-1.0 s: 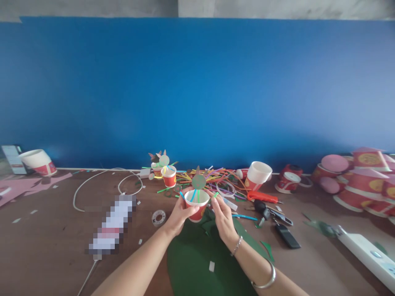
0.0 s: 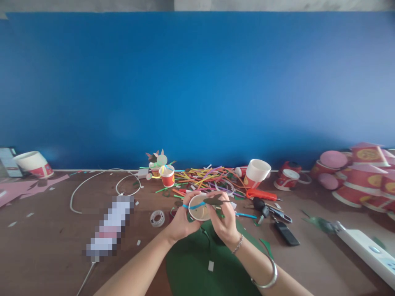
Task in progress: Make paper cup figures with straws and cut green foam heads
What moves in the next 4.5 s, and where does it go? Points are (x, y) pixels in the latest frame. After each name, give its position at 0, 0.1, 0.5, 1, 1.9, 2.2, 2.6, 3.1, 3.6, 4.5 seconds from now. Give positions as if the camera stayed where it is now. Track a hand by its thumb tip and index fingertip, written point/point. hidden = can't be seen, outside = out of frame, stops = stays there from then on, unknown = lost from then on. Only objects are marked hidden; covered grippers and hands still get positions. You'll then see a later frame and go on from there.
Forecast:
red paper cup figure with straws and dark green foam head: (199, 209) (199, 209) (199, 207) (199, 207) (200, 209) (200, 209) (199, 208) (198, 207) (197, 207) (188, 196)
left hand: (211, 222)/(204, 191) (211, 222)/(204, 191) (208, 219)/(202, 192) (209, 220)/(203, 193) (210, 222)/(204, 194) (209, 220)/(203, 193) (208, 218)/(204, 193) (208, 215)/(201, 190) (202, 206)/(197, 190) (191, 194)/(187, 181)
right hand: (210, 205)/(207, 201) (211, 205)/(207, 202) (212, 207)/(210, 203) (211, 208)/(207, 204) (210, 211)/(208, 207) (211, 209)/(209, 204) (206, 208)/(203, 206) (203, 205)/(199, 202) (201, 191)/(198, 194) (200, 195)/(199, 184)

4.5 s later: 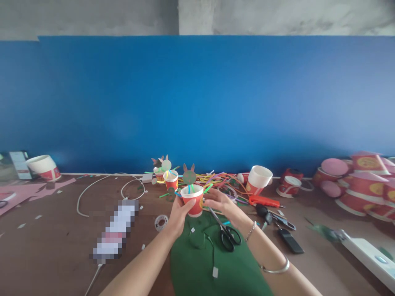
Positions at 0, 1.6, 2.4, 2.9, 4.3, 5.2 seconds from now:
small green foam circle: (197, 238) (197, 238) (197, 238) (197, 238) (197, 238) (208, 220)
right hand: (204, 200)/(202, 189) (214, 195)/(211, 198) (218, 235)/(211, 237) (231, 215)/(224, 215) (228, 241)/(215, 229) (231, 204)/(229, 205)

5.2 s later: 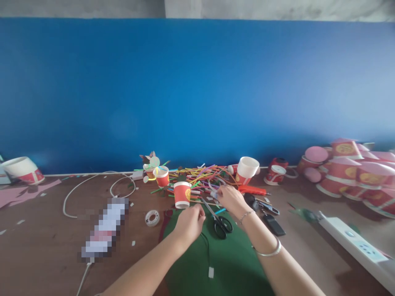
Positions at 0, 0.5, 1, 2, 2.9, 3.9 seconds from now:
thin white double-sided tape roll: (216, 183) (216, 182) (205, 187) (207, 193) (207, 192) (203, 195)
small green foam circle: (197, 212) (202, 202) hidden hidden hidden (201, 205)
left hand: (202, 217)/(203, 217) (204, 201)/(202, 201) (199, 203)/(203, 189) (198, 203)/(201, 199) (198, 202)/(201, 202) (198, 208)/(201, 213)
right hand: (220, 195)/(219, 196) (216, 189)/(215, 190) (205, 197)/(200, 190) (203, 204)/(197, 194) (204, 204)/(197, 195) (207, 210)/(198, 198)

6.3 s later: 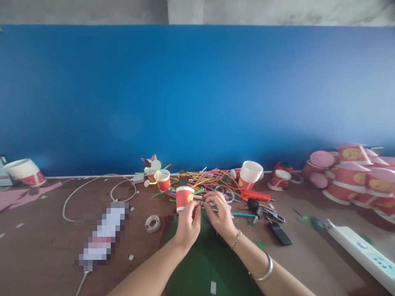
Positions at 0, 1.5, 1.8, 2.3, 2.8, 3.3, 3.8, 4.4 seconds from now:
small white utility knife: hidden hidden hidden hidden (216, 201) (208, 207) (214, 199) (207, 210)
right hand: (207, 202)/(206, 205) (205, 206)/(200, 206) (205, 206)/(201, 207) (208, 203)/(205, 206) (218, 202)/(218, 199) (206, 204)/(205, 203) (216, 199)/(214, 196) (204, 207)/(201, 206)

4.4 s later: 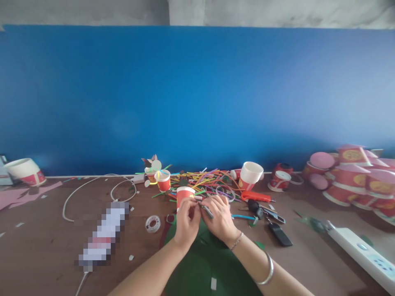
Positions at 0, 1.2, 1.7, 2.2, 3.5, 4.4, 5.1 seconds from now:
small green foam circle: (199, 203) (199, 198) (206, 196) (205, 192) (198, 187) stops
left hand: (197, 206)/(199, 208) (192, 203)/(195, 203) (192, 202)/(187, 190) (186, 201)/(179, 189) (189, 205)/(184, 190) stops
right hand: (203, 207)/(201, 207) (207, 194)/(207, 196) (208, 192)/(209, 198) (203, 190)/(207, 195) (199, 184)/(203, 187) (200, 186)/(205, 188) (201, 186)/(208, 189)

